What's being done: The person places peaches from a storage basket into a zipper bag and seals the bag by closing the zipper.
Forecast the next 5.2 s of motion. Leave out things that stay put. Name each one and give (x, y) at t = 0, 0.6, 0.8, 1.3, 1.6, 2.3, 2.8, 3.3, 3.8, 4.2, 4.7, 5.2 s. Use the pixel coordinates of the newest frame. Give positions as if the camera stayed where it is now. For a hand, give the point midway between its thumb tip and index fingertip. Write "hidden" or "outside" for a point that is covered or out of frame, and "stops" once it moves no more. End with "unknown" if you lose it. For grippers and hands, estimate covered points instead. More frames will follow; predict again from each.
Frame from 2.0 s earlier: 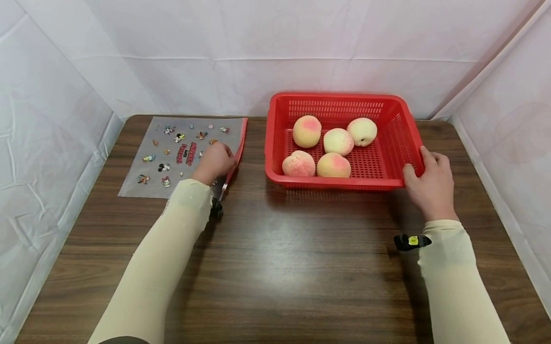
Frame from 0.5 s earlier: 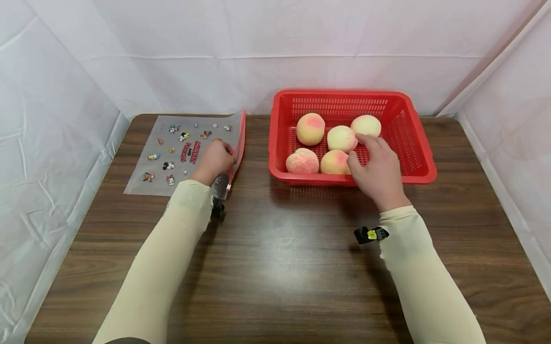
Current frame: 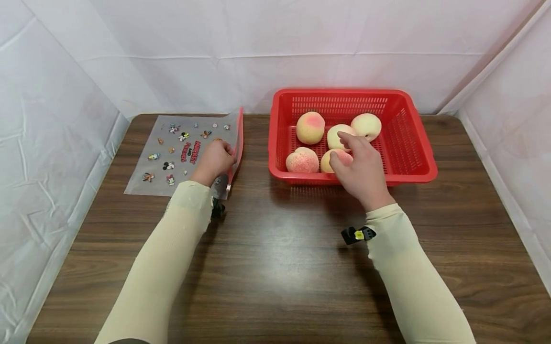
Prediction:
right hand: (327, 146) (310, 146) (306, 147) (295, 150) (285, 151) (263, 159) (242, 170) (232, 175) (232, 173) (231, 172) stops

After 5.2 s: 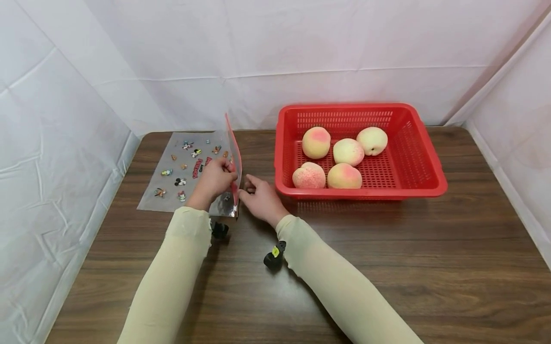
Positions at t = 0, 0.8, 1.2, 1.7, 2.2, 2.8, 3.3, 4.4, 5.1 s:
clear zipper bag with cartoon print and red zip: (192, 170) (195, 169) (195, 168) (197, 169) (196, 171) (224, 165) (216, 164) (212, 171) (208, 171)
left hand: (231, 173) (235, 175) (236, 176) (234, 170) (231, 173) (214, 155) (191, 146) stops

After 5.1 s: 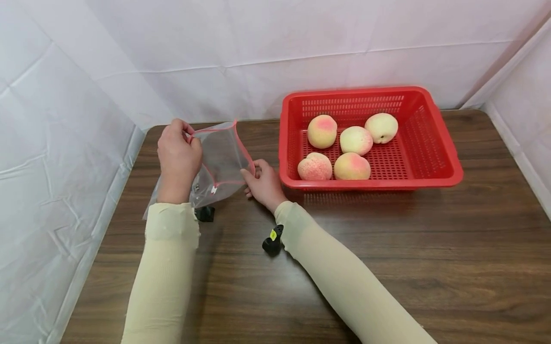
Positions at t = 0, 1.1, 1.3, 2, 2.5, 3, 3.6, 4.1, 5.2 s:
clear zipper bag with cartoon print and red zip: (212, 164) (225, 156) (226, 156) (228, 158) (231, 159) stops
left hand: (189, 138) (204, 129) (206, 129) (209, 131) (214, 132) (217, 131) (217, 133) (217, 133) (212, 126)
right hand: (241, 170) (247, 191) (246, 191) (249, 184) (268, 169) (285, 158) (294, 156) (296, 162) (299, 168)

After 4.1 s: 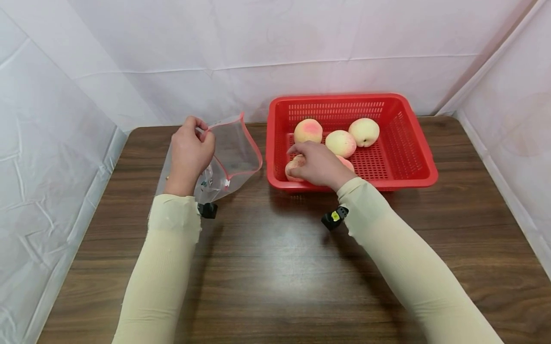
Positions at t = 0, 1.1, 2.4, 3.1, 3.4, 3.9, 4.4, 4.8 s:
pink speckled peach: (296, 169) (296, 168) (281, 140) (251, 141) (244, 143) (243, 146) (212, 172) (213, 169)
right hand: (283, 164) (286, 170) (270, 140) (243, 141) (236, 144) (235, 148) (239, 149) (237, 162)

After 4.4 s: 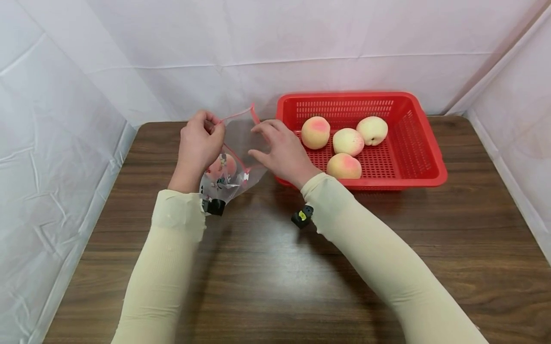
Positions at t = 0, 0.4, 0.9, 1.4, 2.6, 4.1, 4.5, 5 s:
clear zipper bag with cartoon print and red zip: (231, 160) (228, 158) (220, 156) (212, 146) (224, 133) (248, 144) stops
pink speckled peach: (221, 167) (223, 164) (219, 162) (213, 162) (204, 169) (217, 172) stops
left hand: (217, 128) (210, 125) (200, 120) (182, 109) (200, 87) (233, 105) (238, 107) (240, 108)
right hand: (248, 145) (245, 159) (242, 165) (231, 154) (252, 153) (331, 154) (328, 162) (327, 165)

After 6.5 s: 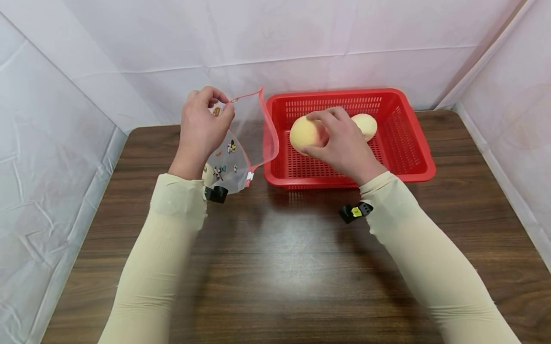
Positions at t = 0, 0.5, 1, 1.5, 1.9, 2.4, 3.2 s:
clear zipper bag with cartoon print and red zip: (237, 145) (236, 145) (235, 147) (236, 148) (236, 148) (236, 148) (228, 137)
yellow peach with pink blush: (307, 135) (288, 129) (270, 132) (263, 137) (262, 140) (226, 164) (224, 160)
left hand: (225, 108) (227, 102) (229, 106) (231, 106) (232, 107) (232, 109) (210, 85)
right hand: (298, 137) (281, 133) (264, 134) (257, 139) (255, 142) (258, 141) (293, 134)

